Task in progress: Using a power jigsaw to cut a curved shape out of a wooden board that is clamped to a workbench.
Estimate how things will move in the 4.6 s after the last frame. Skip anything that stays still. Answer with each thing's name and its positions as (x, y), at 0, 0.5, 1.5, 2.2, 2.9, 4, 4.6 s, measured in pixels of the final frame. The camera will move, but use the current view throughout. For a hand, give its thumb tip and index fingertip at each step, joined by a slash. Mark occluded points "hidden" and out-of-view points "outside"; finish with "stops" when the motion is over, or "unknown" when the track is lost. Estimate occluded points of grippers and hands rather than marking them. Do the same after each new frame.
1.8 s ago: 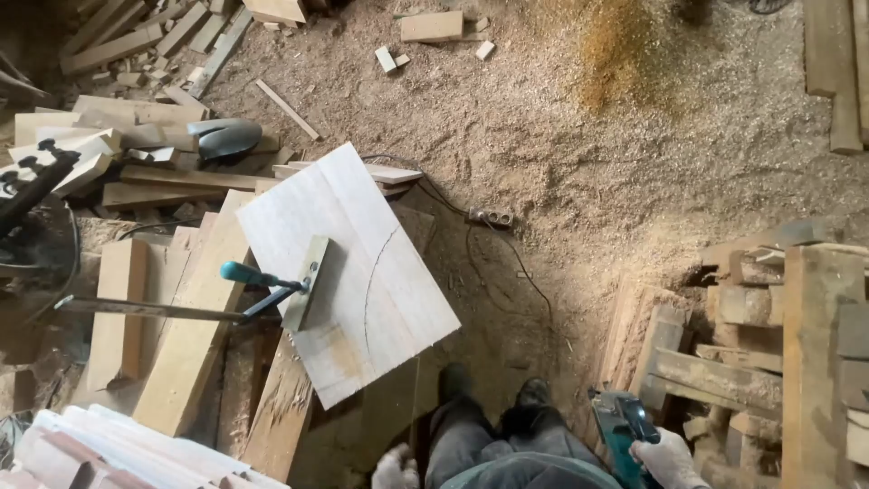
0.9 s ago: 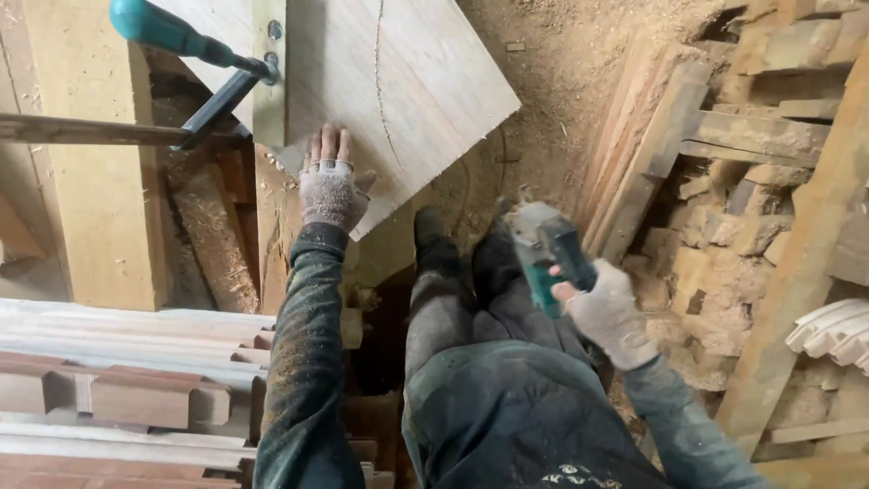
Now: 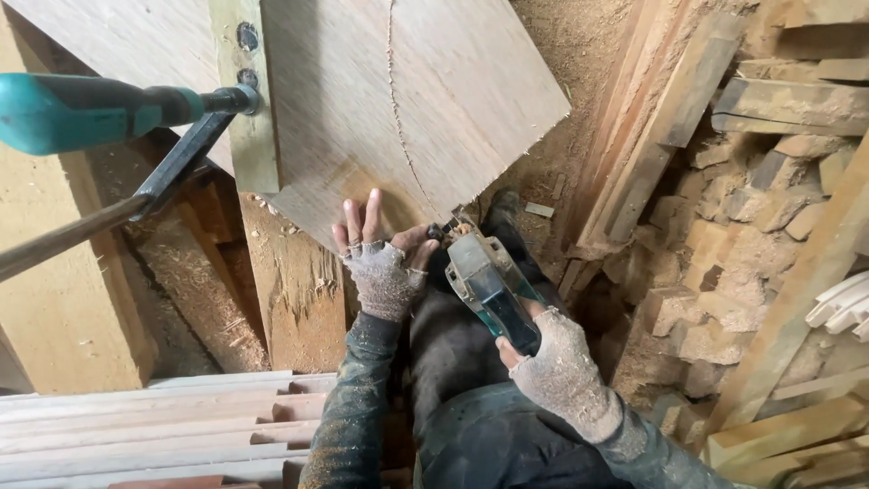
left hand: (437, 237)/(425, 230) (431, 231)/(423, 228) (429, 230)/(422, 228) (430, 230)/(424, 229) (430, 230)/(422, 232) (426, 229)/(419, 228) (425, 224)/(416, 219)

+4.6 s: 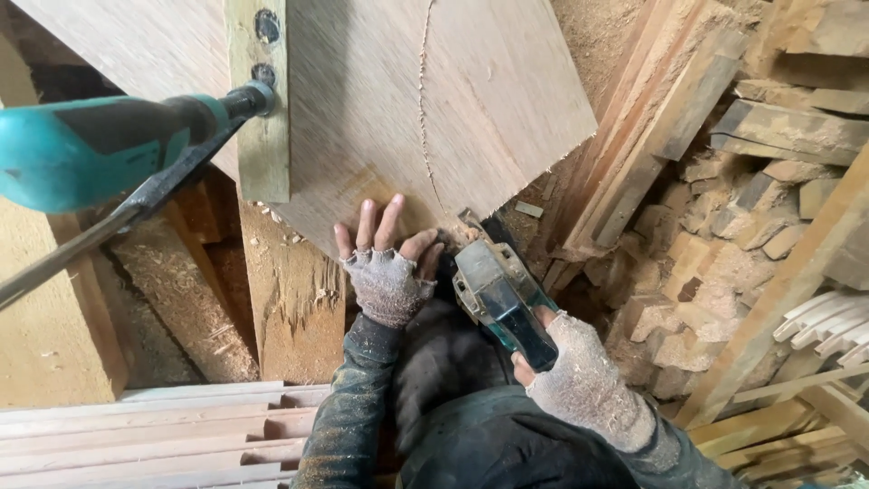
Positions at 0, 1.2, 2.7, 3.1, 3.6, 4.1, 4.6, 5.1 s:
left hand: (441, 240)/(433, 234) (441, 242)/(431, 245) (446, 249)/(433, 255) (446, 248)/(433, 254) (443, 245)/(431, 253) (443, 243)/(431, 249) (441, 241)/(431, 246) (440, 238)/(430, 241)
right hand: (517, 359)/(527, 324) (525, 365)/(553, 313) (525, 373)/(545, 322) (524, 370)/(538, 326) (522, 366)/(526, 341) (520, 365)/(529, 330) stops

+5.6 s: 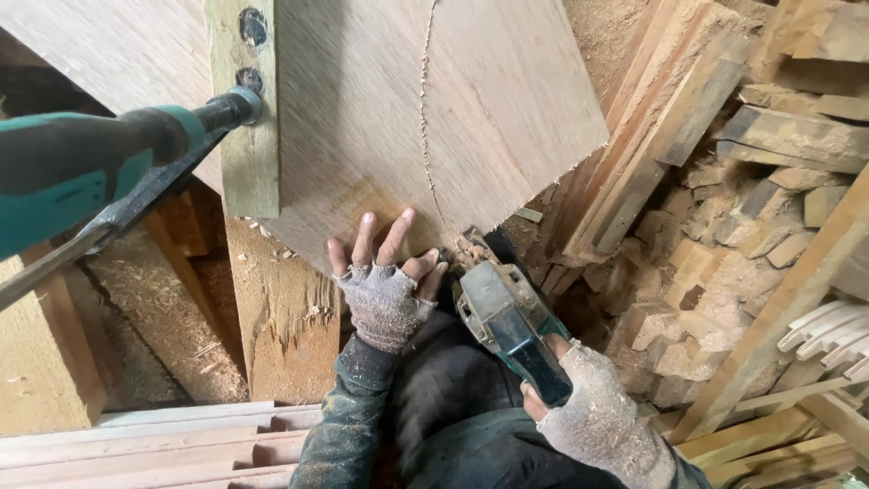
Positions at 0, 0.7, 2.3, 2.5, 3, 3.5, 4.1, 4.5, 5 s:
left hand: (443, 257)/(430, 263) (440, 253)/(427, 258) (438, 250)/(432, 247) (437, 245)/(428, 244) (434, 243)/(425, 242) (430, 247)/(429, 240) (429, 241)/(422, 235) stops
right hand: (526, 388)/(531, 368) (525, 382)/(531, 350) (549, 341)/(551, 375) (521, 379)/(530, 360) (514, 375)/(525, 354) (530, 349)/(528, 355) (532, 338)/(526, 362) (506, 393)/(529, 341) (510, 389)/(528, 339)

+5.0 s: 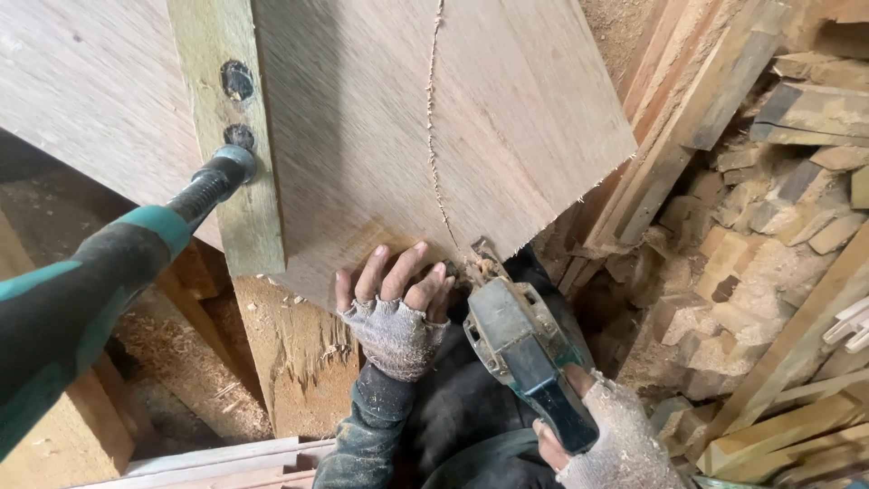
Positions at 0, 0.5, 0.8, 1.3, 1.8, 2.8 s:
right hand: (543, 426)/(559, 367) (539, 426)/(544, 384) (539, 430)/(558, 371) (537, 422)/(549, 395) (530, 379)/(546, 352) (545, 381)/(560, 376)

